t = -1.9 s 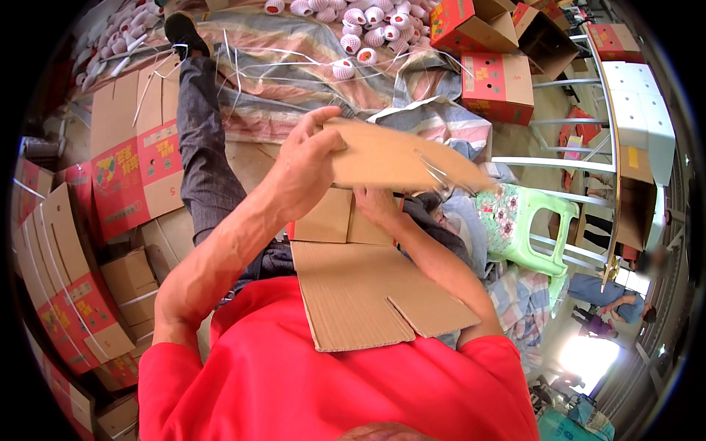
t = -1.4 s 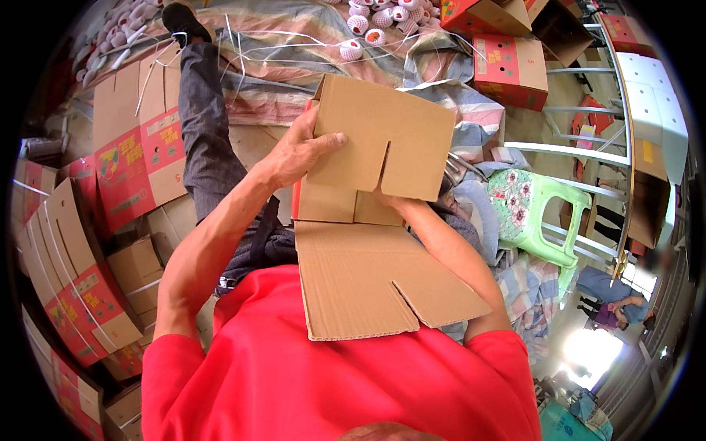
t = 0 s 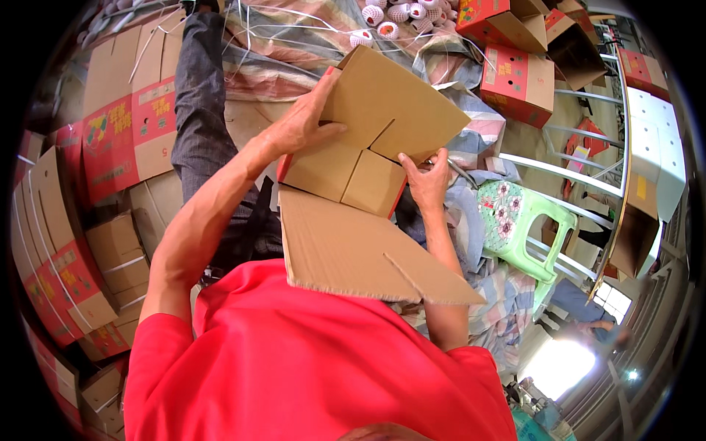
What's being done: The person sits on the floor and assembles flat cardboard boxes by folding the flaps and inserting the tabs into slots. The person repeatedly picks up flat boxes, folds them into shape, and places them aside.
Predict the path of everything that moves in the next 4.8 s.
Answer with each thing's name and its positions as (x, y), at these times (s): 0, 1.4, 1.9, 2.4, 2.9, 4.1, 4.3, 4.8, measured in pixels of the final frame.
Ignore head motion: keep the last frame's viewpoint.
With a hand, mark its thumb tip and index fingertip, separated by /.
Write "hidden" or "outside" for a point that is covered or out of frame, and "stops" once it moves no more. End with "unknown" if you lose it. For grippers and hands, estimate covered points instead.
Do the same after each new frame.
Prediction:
red and brown cardboard box with slotted flaps: (359, 160) (350, 172) (352, 166) (345, 159) (375, 150) (356, 177) (350, 184) (343, 199)
left hand: (343, 120)/(342, 72) (364, 127)/(370, 114) (335, 179)/(367, 132) (270, 253)/(284, 291) (336, 167)/(383, 200) (309, 202)/(338, 168) (298, 221)/(323, 187) (285, 249)/(306, 214)
right hand: (401, 156)/(424, 148) (411, 167)/(425, 136) (364, 178)/(387, 141) (372, 173)/(391, 138) (379, 161)/(392, 134) (390, 174)/(417, 151) (398, 199)/(413, 177) (386, 238)/(384, 232)

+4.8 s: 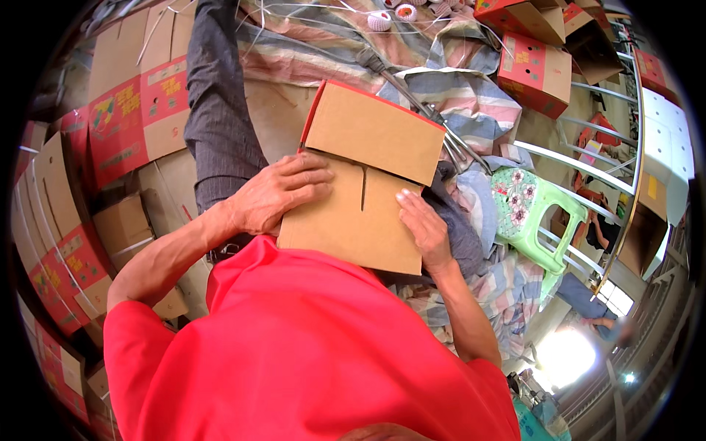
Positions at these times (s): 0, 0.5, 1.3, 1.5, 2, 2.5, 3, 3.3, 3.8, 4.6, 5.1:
red and brown cardboard box with slotted flaps: (364, 176) (367, 161) (367, 151) (366, 150) (369, 138) (375, 125) (378, 121) (374, 127) (367, 132) (391, 130) (348, 64)
left hand: (304, 226)/(326, 190) (310, 197)/(339, 166) (291, 155)/(308, 131) (327, 221)/(324, 169) (334, 186)/(326, 140) (341, 148)/(332, 115) (356, 131)/(335, 110) (348, 119)/(331, 98) (336, 114)/(324, 84) (327, 104)/(322, 113) (312, 148)/(312, 139)
right hand: (406, 217)/(404, 211) (407, 200)/(406, 192) (405, 192)/(404, 180) (404, 193)/(405, 183) (405, 186)/(405, 175) (421, 180)/(421, 170) (409, 185)/(425, 171) (398, 173)/(408, 158) (416, 141)/(436, 135) (457, 168)/(444, 161) (439, 134)/(436, 135)

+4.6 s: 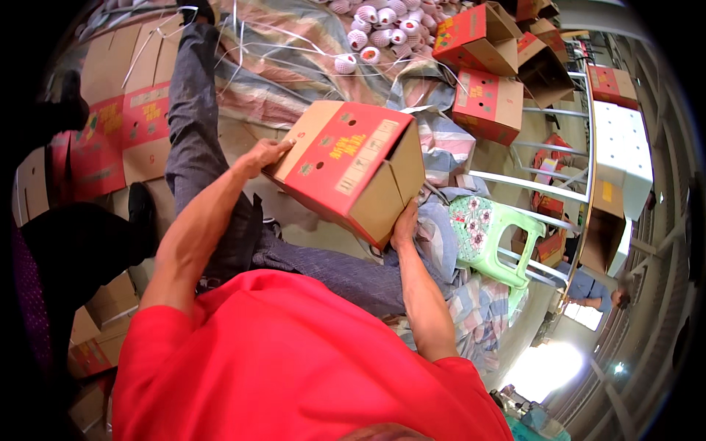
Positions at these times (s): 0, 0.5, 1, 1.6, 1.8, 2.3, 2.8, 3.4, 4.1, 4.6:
red and brown cardboard box with slotted flaps: (351, 168) (315, 110) (317, 140) (306, 145) (303, 149) (300, 140) (286, 131) (279, 128) (273, 137) (273, 137)
left hand: (292, 144)/(286, 152) (283, 189)/(284, 181) (283, 148)/(298, 120) (276, 153)/(294, 129) (280, 164)/(284, 156) (271, 161)/(276, 155) (263, 133)/(264, 133) (259, 126)/(265, 120) (258, 133)/(269, 124) (254, 139)/(258, 131)
right hand: (415, 198)/(402, 193) (396, 168)/(393, 168) (357, 155)/(367, 144) (352, 153)/(374, 130) (337, 164)/(341, 148) (343, 142)/(339, 126) (335, 140)/(327, 120) (334, 138)/(342, 124) (328, 143)/(336, 131) (332, 151)/(338, 135)

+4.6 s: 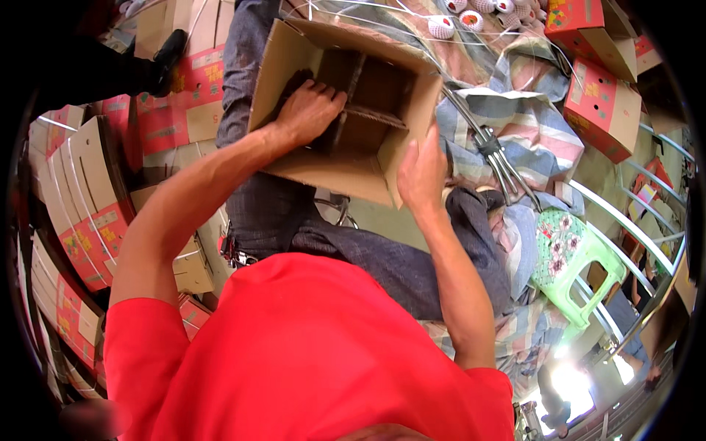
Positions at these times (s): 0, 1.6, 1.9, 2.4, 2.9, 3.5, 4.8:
red and brown cardboard box with slotted flaps: (347, 110) (372, 99) (372, 98) (364, 105) (376, 93) (363, 93) (388, 109)
left hand: (329, 108)/(333, 100) (351, 97)/(354, 94) (349, 99)/(352, 94) (345, 105)/(355, 88) (355, 105)/(362, 81) (347, 102)/(355, 70) (316, 136)/(314, 108)
right hand: (415, 139)/(425, 120) (346, 122)/(355, 128) (347, 125)/(353, 129) (343, 129)/(349, 135) (382, 126)/(390, 103) (371, 134)/(381, 98) (456, 135)/(456, 136)

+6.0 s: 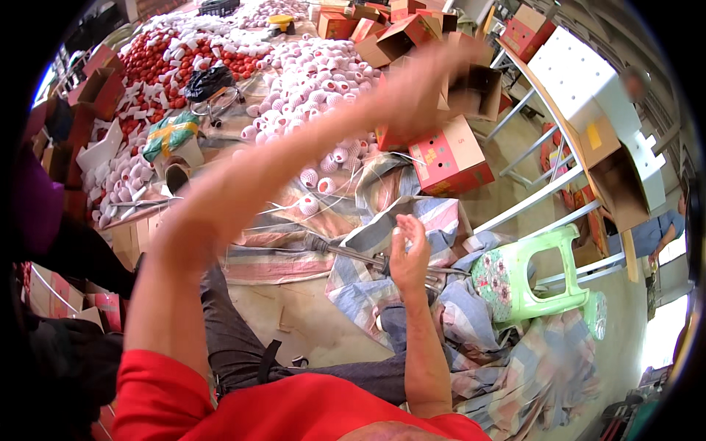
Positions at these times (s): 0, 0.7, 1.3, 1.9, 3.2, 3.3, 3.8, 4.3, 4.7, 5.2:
strapped bundle of flat cardboard boxes: (98, 386) (98, 386) (98, 386) (98, 386) (149, 389) (149, 386) (153, 367) (142, 366) (147, 372) (147, 372)
left hand: (461, 103)/(467, 52) (193, 327)/(187, 318) (227, 421)/(225, 424) (193, 439)/outside (235, 391)/(244, 383) (238, 388)/(248, 381) (237, 373)/(248, 371) (221, 360)/(222, 354) (204, 343)/(206, 336) (194, 335)/(195, 325)
right hand: (397, 230)/(406, 216) (315, 257)/(314, 247) (326, 265)/(324, 254) (351, 272)/(351, 262) (350, 288)/(349, 279) (348, 293)/(347, 283) (342, 310)/(341, 299) (357, 317)/(357, 307) (350, 317)/(350, 305) (383, 377)/(391, 370)

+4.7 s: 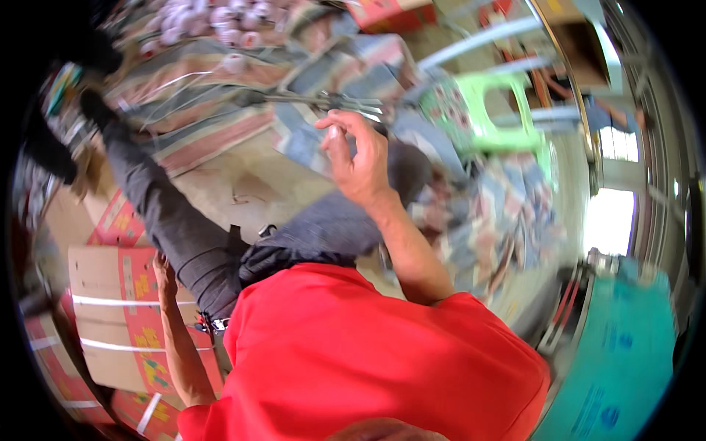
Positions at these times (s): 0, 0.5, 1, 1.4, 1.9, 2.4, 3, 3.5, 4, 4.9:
dark-handled scissors: hidden (383, 193) (383, 193) (383, 193) hidden hidden (482, 106) (208, 167) (208, 204) (169, 238)
left hand: (167, 254)/(166, 245) (155, 252)/(153, 240) (182, 300)/(175, 295) (189, 291)/(186, 286) (163, 264)/(158, 256) (151, 234)/(147, 225) (147, 229)/(143, 222) (206, 179)/(201, 161) (229, 214)/(217, 187) (175, 240)/(163, 218)
right hand: (330, 133)/(327, 121) (357, 228)/(364, 220) (361, 188)/(368, 181) (353, 202)/(360, 194) (390, 179)/(391, 176) (390, 169)/(388, 166) (467, 106)/(467, 106) (231, 179)/(234, 176) (220, 230)/(224, 224) (192, 294)/(163, 288)

